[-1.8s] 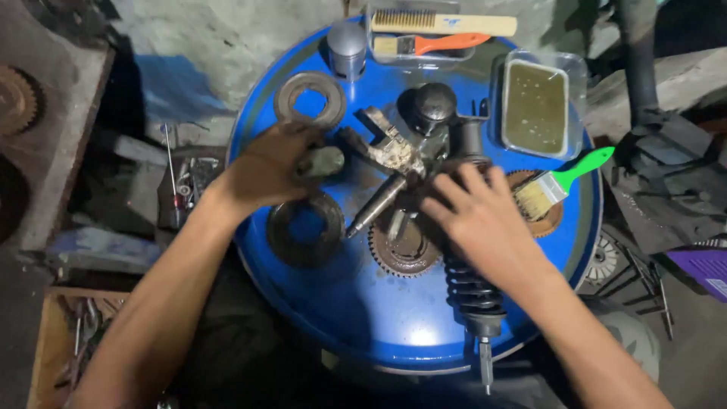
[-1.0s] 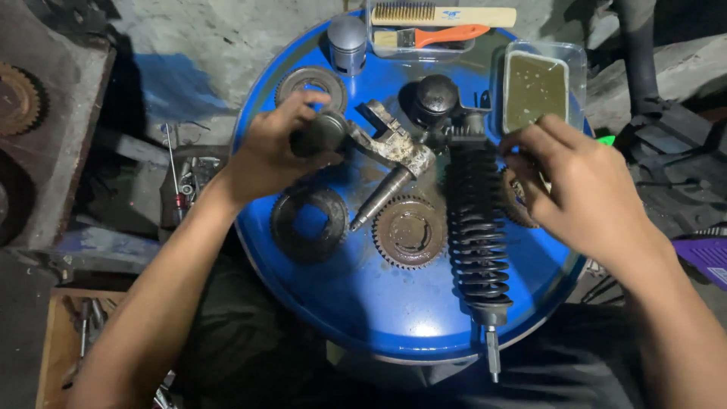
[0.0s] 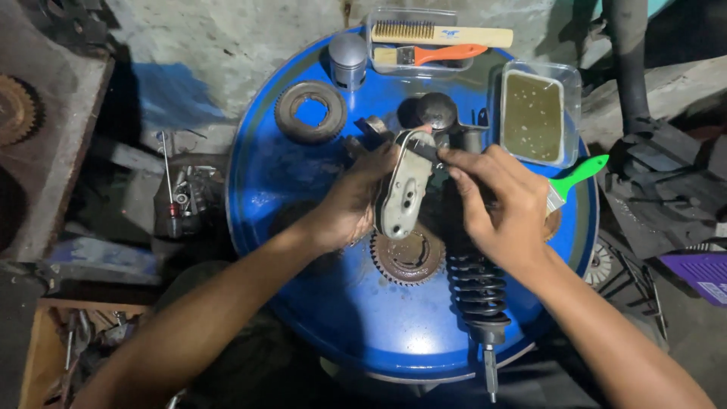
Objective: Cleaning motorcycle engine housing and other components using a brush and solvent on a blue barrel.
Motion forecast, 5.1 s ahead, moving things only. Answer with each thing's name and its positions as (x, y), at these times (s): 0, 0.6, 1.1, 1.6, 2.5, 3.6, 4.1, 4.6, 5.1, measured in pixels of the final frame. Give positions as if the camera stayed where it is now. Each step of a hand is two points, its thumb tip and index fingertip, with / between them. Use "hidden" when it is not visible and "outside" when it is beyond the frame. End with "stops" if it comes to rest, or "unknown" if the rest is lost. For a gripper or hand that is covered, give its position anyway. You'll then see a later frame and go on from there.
oval gray metal engine part: (404, 187) (403, 188) (406, 199) (407, 175) (409, 172) (385, 174) (391, 187) (406, 197) (403, 198)
small black wire brush: (477, 173) (479, 177) (496, 174) (513, 159) (500, 169) (560, 139) (580, 124) (461, 215) (457, 221)
left hand: (403, 142)/(421, 141) (403, 147)/(434, 137) (411, 152)/(441, 149) (427, 184)/(428, 145) (418, 179)/(421, 136) (410, 151)/(405, 162) (388, 146)/(420, 142) (410, 157)/(424, 143) (399, 164)/(401, 156)
right hand: (452, 168)/(437, 158) (457, 174)/(444, 168) (483, 171)/(472, 157) (501, 152)/(495, 143) (483, 159)/(478, 153) (555, 141)/(541, 127) (566, 118)/(563, 110) (438, 213)/(431, 217) (437, 223)/(437, 229)

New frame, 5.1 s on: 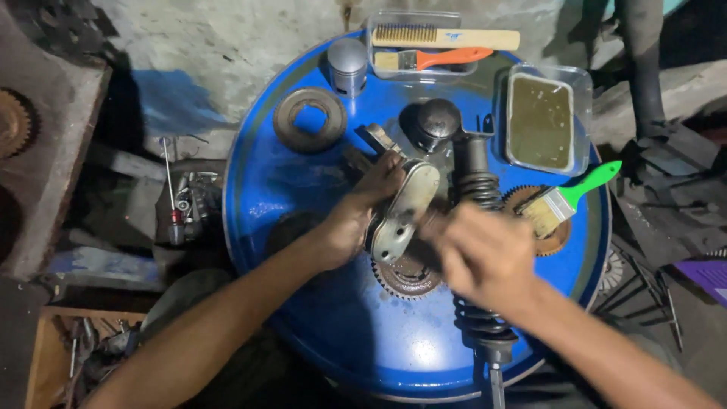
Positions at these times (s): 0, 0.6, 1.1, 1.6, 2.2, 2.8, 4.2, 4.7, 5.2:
oval gray metal engine part: (403, 211) (399, 211) (399, 205) (396, 207) (394, 206) (375, 193) (405, 223) (409, 221) (411, 217)
small black wire brush: (460, 236) (451, 236) (437, 272) (448, 235) (433, 281) (447, 240) (499, 208) (511, 187) (518, 183)
left hand: (399, 177)/(401, 167) (396, 175)/(408, 157) (390, 176)/(394, 150) (394, 160)/(403, 145) (385, 166)/(399, 145) (354, 143)/(381, 155) (405, 177)/(428, 173) (409, 193)/(415, 174) (408, 226)/(413, 191)
right hand: (439, 240)/(440, 244) (448, 234)/(447, 264) (438, 270)/(437, 293) (434, 252)/(439, 248) (418, 275)/(428, 293) (429, 246)/(442, 256) (468, 204)/(477, 215) (485, 212)/(482, 212) (481, 219)/(459, 223)

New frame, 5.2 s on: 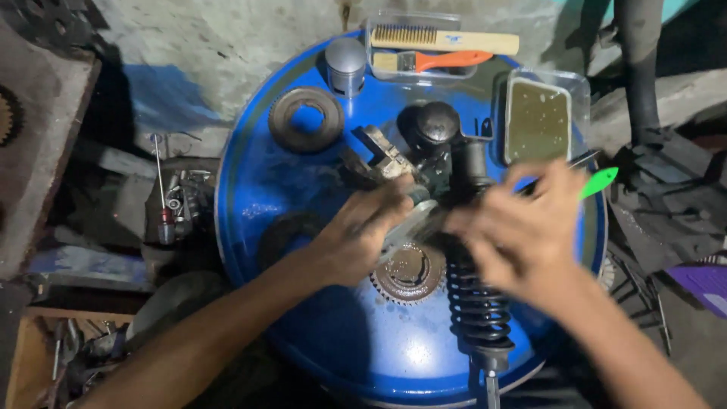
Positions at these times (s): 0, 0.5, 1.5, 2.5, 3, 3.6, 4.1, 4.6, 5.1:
oval gray metal engine part: (409, 223) (411, 231) (401, 219) (402, 196) (412, 225) (410, 228) stops
small black wire brush: (520, 191) (511, 207) (621, 125) (588, 147) (513, 184) (485, 206) (487, 208) (482, 212) (480, 217)
left hand: (406, 231)/(411, 196) (404, 209)/(414, 185) (416, 192)/(402, 205) (427, 203)/(418, 190) (412, 191)/(439, 180) (409, 188)/(441, 179) (412, 189)/(440, 179) (412, 192)/(438, 185) (410, 194)/(437, 186)
right hand: (482, 228)/(459, 230) (458, 245)/(441, 239) (596, 115)/(605, 122) (569, 146)/(573, 129) (488, 184)/(488, 179) (446, 213)/(445, 209) (445, 217)/(445, 213) (440, 223)/(439, 218) (437, 228)/(435, 227)

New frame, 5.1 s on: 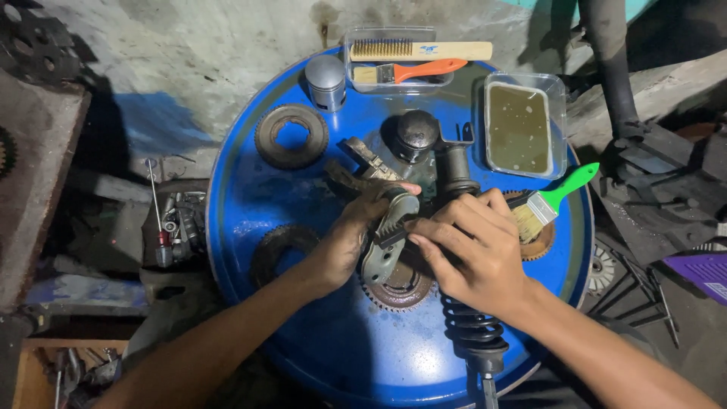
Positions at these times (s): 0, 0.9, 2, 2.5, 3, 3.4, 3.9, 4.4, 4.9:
oval gray metal engine part: (389, 237) (393, 240) (398, 263) (395, 238) (387, 217) (381, 226) (379, 223) (384, 227) (382, 231)
small black wire brush: (454, 218) (446, 234) (470, 224) (463, 217) (439, 258) (454, 219) (436, 250) (435, 263) (443, 249)
left hand: (389, 200)/(417, 191) (393, 203)/(427, 191) (396, 268)/(412, 227) (390, 209)/(416, 169) (380, 195)/(406, 153) (374, 193)/(404, 156) (370, 194)/(401, 154) (375, 195)/(408, 158) (376, 193)/(401, 162)
right hand: (414, 232)/(413, 231) (415, 251)/(400, 244) (435, 239)/(428, 249) (445, 217)/(446, 231) (419, 253)/(413, 259) (436, 221)/(434, 227) (427, 249)/(424, 265) (413, 258)/(408, 263) (423, 241)/(419, 259)

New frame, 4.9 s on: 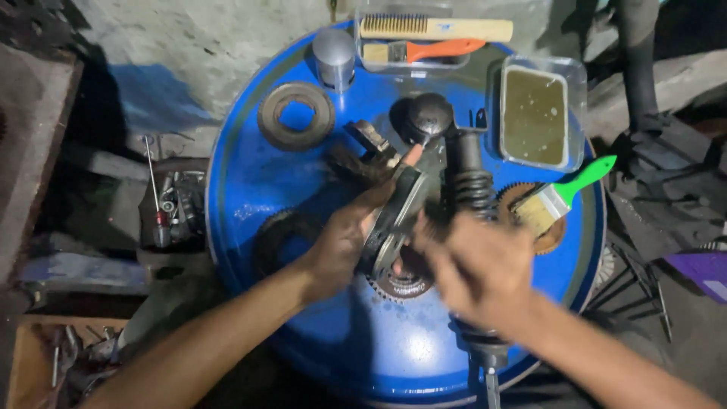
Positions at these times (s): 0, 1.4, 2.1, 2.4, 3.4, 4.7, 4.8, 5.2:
small black wire brush: (460, 244) (436, 274) (451, 241) (451, 241) (466, 235) (568, 141) (568, 140) (578, 133)
left hand: (392, 182)/(415, 149) (383, 177)/(405, 170) (389, 178)/(421, 166) (388, 180)/(418, 163) (388, 188)/(421, 160) (419, 220)/(434, 174) (416, 202)/(428, 177) (399, 174)/(411, 193)
right hand: (440, 235)/(433, 254) (407, 270)/(401, 264) (419, 238)/(422, 240) (415, 246)/(417, 257) (437, 227)/(449, 250) (558, 152)/(554, 135) (559, 152)/(554, 129) (564, 144)/(555, 118)

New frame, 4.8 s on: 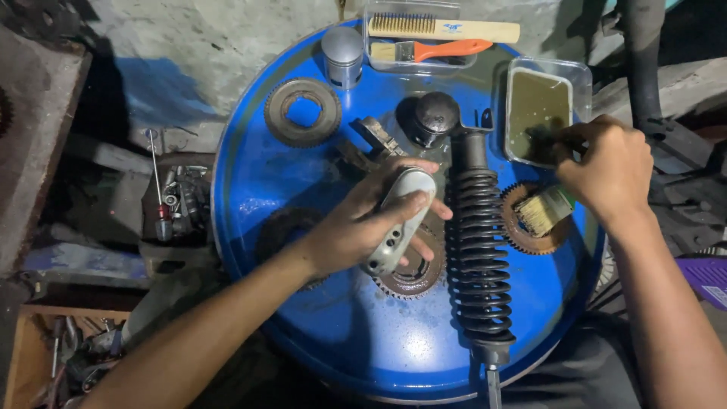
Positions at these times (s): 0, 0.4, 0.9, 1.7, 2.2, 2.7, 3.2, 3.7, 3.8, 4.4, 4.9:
oval gray metal engine part: (400, 220) (394, 213) (386, 182) (384, 199) (401, 194) (383, 171) (397, 176) (393, 172) (392, 167) (386, 175) (397, 175)
small black wire brush: (574, 143) (585, 136) (461, 237) (468, 234) stops
green-handled paintbrush: (561, 200) (561, 200) (561, 200) (569, 200) (527, 209) (443, 237) (483, 200) (472, 209) (438, 251) (460, 210) (432, 249)
left hand: (425, 200)/(437, 176) (409, 172)/(418, 191) (409, 230)/(380, 134) (367, 159)/(404, 149) (402, 173)/(418, 135) (374, 158)/(395, 118) (390, 160)/(411, 119) (383, 159)/(403, 114) (381, 148)/(399, 142) (377, 157)/(404, 117) (388, 166)/(412, 122)
right hand: (564, 155)/(560, 132) (570, 147)/(562, 120) (436, 260)/(425, 249) (586, 222)/(573, 186) (556, 244)/(526, 175) (467, 268)/(421, 219) (500, 221)/(463, 177) (485, 244)/(458, 186) (477, 281)/(432, 242) (486, 253)/(457, 193) (456, 301)/(415, 231)

